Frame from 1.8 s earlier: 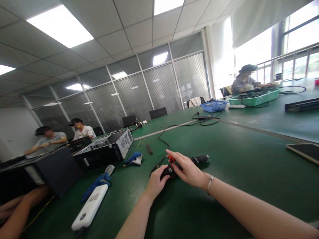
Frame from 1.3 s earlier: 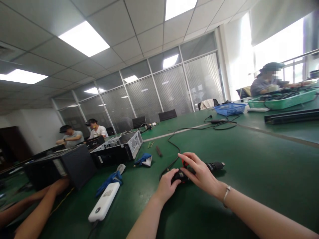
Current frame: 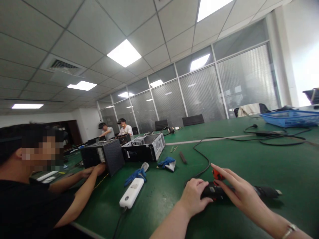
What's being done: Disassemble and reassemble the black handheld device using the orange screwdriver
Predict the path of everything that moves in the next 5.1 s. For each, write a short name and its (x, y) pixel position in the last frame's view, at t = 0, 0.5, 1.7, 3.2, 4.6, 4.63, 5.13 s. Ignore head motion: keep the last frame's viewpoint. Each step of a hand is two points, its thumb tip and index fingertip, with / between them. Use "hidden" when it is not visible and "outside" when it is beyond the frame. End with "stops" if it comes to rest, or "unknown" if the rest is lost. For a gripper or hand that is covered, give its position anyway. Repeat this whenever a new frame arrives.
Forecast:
orange-handled screwdriver: (217, 175) (217, 177) (217, 173) (228, 226) stops
black corded handheld device: (232, 192) (232, 193) (230, 189) (231, 184) outside outside outside
left hand: (216, 206)/(210, 184) (216, 205)/(211, 185) (211, 199)/(211, 183) (200, 188)/(199, 174) (193, 185)/(191, 180) stops
right hand: (220, 183)/(213, 165) (219, 183)/(212, 166) (221, 179)/(211, 163) (244, 188)/(237, 178) outside outside outside

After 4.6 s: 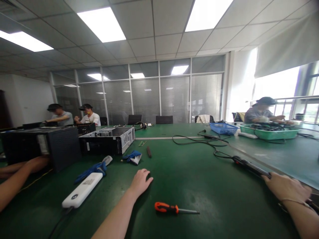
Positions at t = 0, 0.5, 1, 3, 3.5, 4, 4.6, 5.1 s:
black corded handheld device: (257, 171) (259, 172) hidden hidden hidden (263, 175) stops
right hand: (263, 175)/(270, 182) (262, 174)/(264, 176) unknown

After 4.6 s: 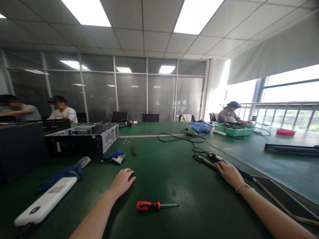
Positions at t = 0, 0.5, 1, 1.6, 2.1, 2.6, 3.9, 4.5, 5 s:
black plastic device cover: (212, 165) (208, 166) (208, 166) (202, 165) (170, 168) (154, 181) (158, 182) stops
left hand: (135, 177)/(135, 173) (135, 177)/(135, 173) (135, 177)/(135, 173) (136, 177)/(135, 173) (137, 178)/(137, 169) (144, 188)/(145, 179) (146, 191)/(147, 181) (144, 194)/(145, 183) (145, 193)/(146, 182)
right hand: (216, 165)/(217, 166) (213, 169)/(213, 168) (213, 170)/(213, 169) (204, 167)/(205, 167) (175, 170)/(174, 167) (166, 179)/(163, 173) (217, 151)/(215, 153) (199, 169)/(198, 168) (232, 170)/(233, 170)

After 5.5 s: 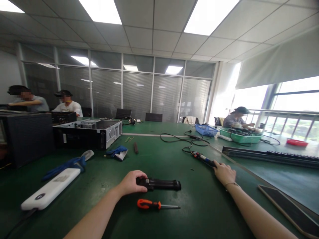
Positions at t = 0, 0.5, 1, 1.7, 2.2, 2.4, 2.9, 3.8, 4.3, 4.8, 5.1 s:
black corded handheld device: (211, 163) (175, 159) (163, 169) stops
black plastic device cover: (159, 184) (160, 184) (159, 183) (161, 183) (162, 184) (161, 184) (161, 185) (158, 166) (161, 166) stops
left hand: (147, 191)/(147, 181) (147, 192)/(148, 181) (147, 192)/(148, 180) (148, 191)/(149, 180) (148, 192)/(149, 181) (147, 192)/(148, 181) (146, 194)/(148, 180) (144, 175)/(144, 166) (146, 171)/(147, 163) (147, 171)/(150, 162) (148, 173)/(151, 163)
right hand: (215, 167)/(213, 161) (180, 162)/(177, 156) (170, 172)/(164, 165) (197, 174)/(195, 174) (206, 176)/(203, 176) (208, 175)/(204, 176) (200, 178)/(199, 177) (180, 164)/(182, 165) (171, 171)/(168, 163) stops

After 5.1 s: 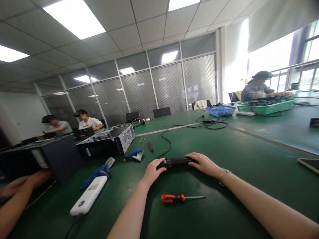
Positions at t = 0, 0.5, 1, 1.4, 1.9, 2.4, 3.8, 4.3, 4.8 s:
left hand: (166, 169)/(166, 159) (166, 171)/(165, 160) (165, 172)/(165, 160) (165, 172)/(166, 159) (166, 171)/(166, 161) (165, 175)/(164, 160) (165, 174)/(166, 160) (166, 175)/(166, 160) (166, 176)/(167, 162)

